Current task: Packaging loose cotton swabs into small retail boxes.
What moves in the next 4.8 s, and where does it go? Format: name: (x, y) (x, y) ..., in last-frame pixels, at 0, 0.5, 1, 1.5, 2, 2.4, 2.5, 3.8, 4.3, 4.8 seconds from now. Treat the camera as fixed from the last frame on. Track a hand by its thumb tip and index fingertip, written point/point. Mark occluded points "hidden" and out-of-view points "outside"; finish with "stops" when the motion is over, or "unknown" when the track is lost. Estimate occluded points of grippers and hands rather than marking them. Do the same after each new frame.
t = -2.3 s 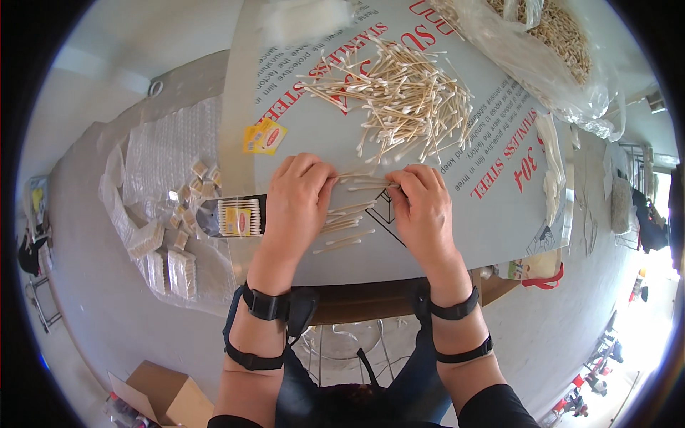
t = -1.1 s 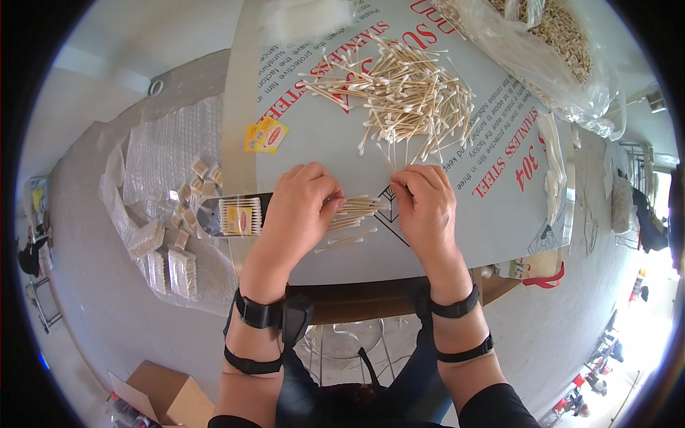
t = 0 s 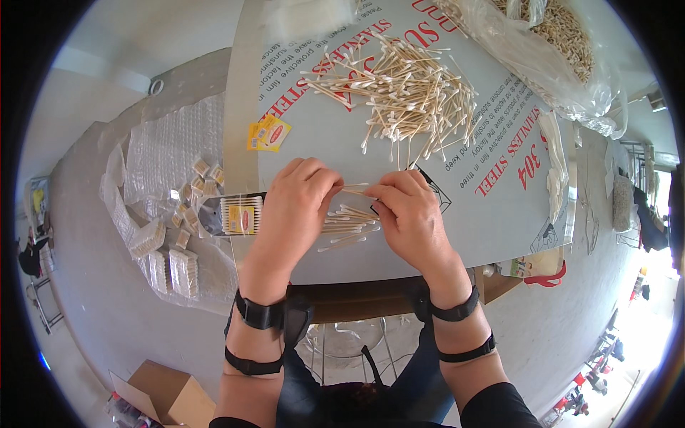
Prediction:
left hand: (332, 190)/(332, 185) (335, 193)/(334, 190) (338, 184)/(337, 182) (286, 216)/(308, 174) unknown
right hand: (381, 201)/(373, 192) (375, 205)/(372, 198) (388, 190)/(388, 182) (378, 222)/(380, 203) (382, 214)/(381, 211) (377, 212)/(378, 206) (379, 214)/(382, 208) (386, 209)/(384, 208) stops

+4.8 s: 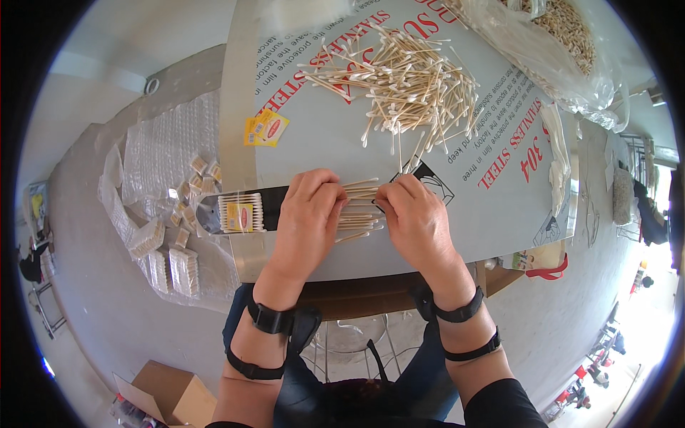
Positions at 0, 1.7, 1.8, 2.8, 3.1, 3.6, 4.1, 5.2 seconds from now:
row of cotton swabs: (356, 211) (352, 209) (351, 209) (342, 211) (349, 212) (344, 214) (339, 214) (347, 210)
left hand: (339, 203)/(338, 196) (318, 196)/(341, 170) (319, 197)/(342, 171) (334, 216)/(319, 157) (342, 264)/(355, 187) (339, 215)/(323, 159) (284, 204)/(314, 149) (311, 195)/(328, 146)
right hand: (387, 204)/(384, 200) (374, 196)/(369, 170) (375, 197)/(370, 170) (383, 198)/(367, 175) (407, 186)/(380, 165) (387, 195)/(372, 167) (365, 202)/(355, 167) (380, 188)/(370, 149)

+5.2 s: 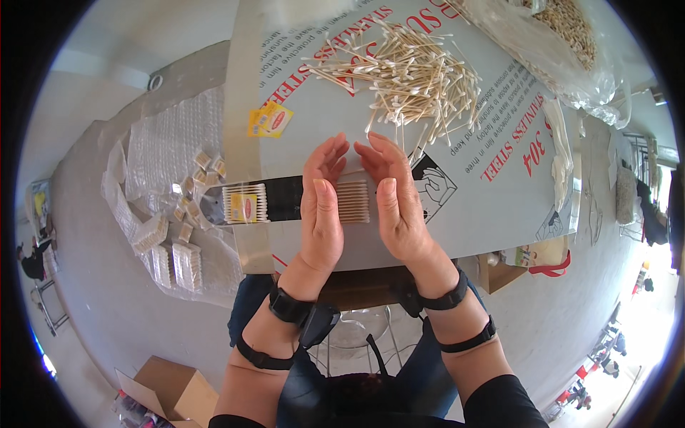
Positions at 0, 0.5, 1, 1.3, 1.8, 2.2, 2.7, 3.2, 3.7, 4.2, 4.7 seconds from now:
row of cotton swabs: (350, 201) (343, 200) (337, 198) (332, 197) (340, 196) stops
left hand: (315, 184)/(331, 138) (286, 190)/(308, 135) (272, 180)/(300, 137) (266, 174)/(297, 134) (294, 177)/(326, 137) stops
right hand: (383, 179)/(373, 141) (385, 191)/(378, 153) (355, 193)/(356, 156) (368, 185)/(354, 151) (370, 209)/(371, 216) (367, 212)/(374, 219) (369, 208)/(372, 212) (370, 203)/(367, 205) (368, 199)/(364, 197) (366, 194)/(362, 191) (366, 187)/(362, 185)

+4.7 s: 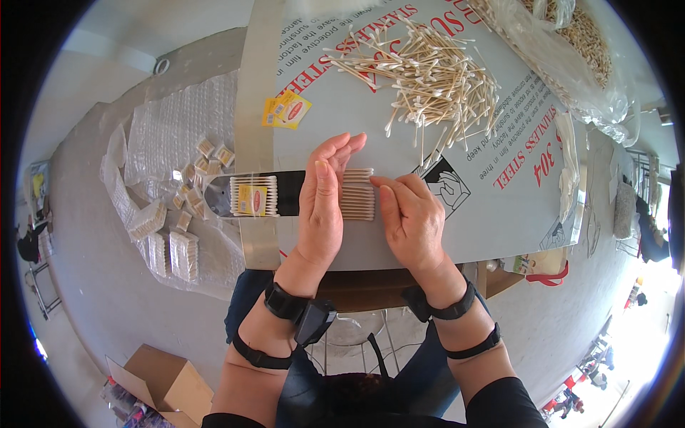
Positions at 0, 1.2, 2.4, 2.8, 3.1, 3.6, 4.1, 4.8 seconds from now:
row of cotton swabs: (355, 195) (356, 197) (340, 193) (316, 193) (299, 194) (282, 193) (279, 193) (258, 195)
left hand: (318, 165)/(349, 133) (319, 165)/(352, 136) (301, 179)/(304, 138) (254, 176)/(245, 141) (255, 176)/(247, 140) (259, 174)/(249, 139) (278, 176)/(246, 140) (230, 168)/(236, 140)
right hand: (382, 186)/(378, 184) (390, 179)/(395, 157) (359, 212)/(363, 167) (340, 213)/(339, 168) (326, 214)/(320, 168) (306, 210)/(297, 167) (305, 205)/(300, 162) (287, 185)/(281, 150)

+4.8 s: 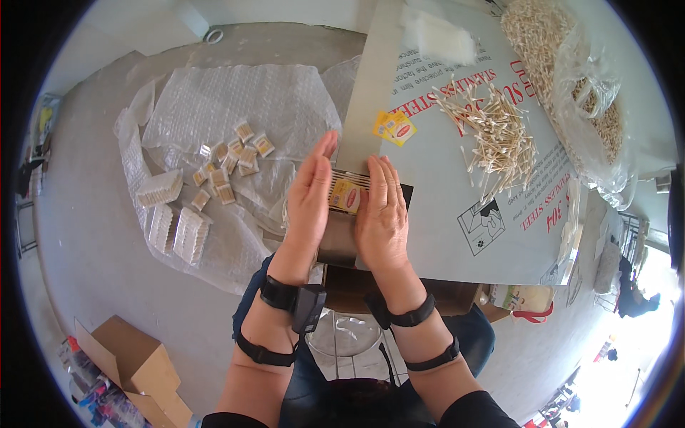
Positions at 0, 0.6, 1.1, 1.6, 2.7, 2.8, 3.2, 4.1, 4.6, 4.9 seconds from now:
loose handful of cotton swabs: hidden hidden hidden hidden (481, 157) (481, 157) (467, 177) (453, 187) (456, 183) (454, 181)
left hand: (323, 159)/(327, 134) (279, 154)/(314, 133) (280, 154)/(318, 133) (305, 160)/(325, 137) (443, 194)/(458, 168) (441, 193)/(458, 173) (427, 187)/(440, 180) (418, 177)/(425, 173) (445, 216)/(453, 208) (440, 213)/(446, 205)
right hand: (367, 190)/(373, 158) (360, 191)/(371, 157) (367, 186)/(375, 155) (446, 199)/(456, 174) (492, 201)/(496, 174) (495, 189)/(499, 159) (458, 215)/(466, 182) (485, 205)/(487, 196) (476, 218)/(482, 212) (473, 222)/(481, 219)

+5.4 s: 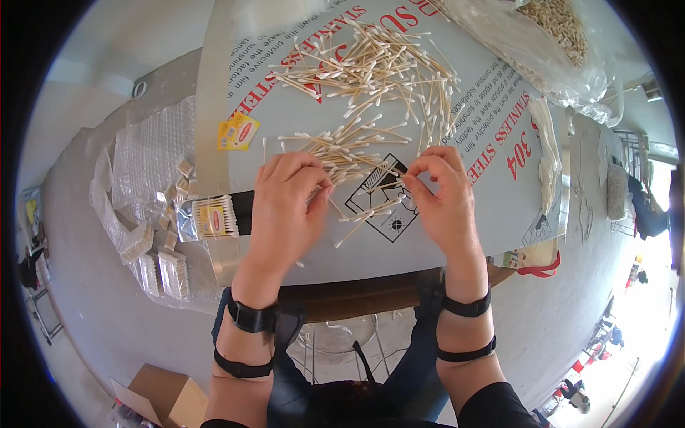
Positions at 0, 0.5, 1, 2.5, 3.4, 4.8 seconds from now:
left hand: (322, 193)/(321, 185) (327, 200)/(324, 195) (315, 215)/(310, 211) (265, 197)/(252, 195) (313, 231)/(307, 225) (313, 213)/(306, 209)
right hand: (405, 182)/(412, 174) (445, 157)/(447, 156) (457, 158)/(461, 155) (379, 184)/(380, 180) (423, 157)/(428, 151) (432, 222)/(434, 214)

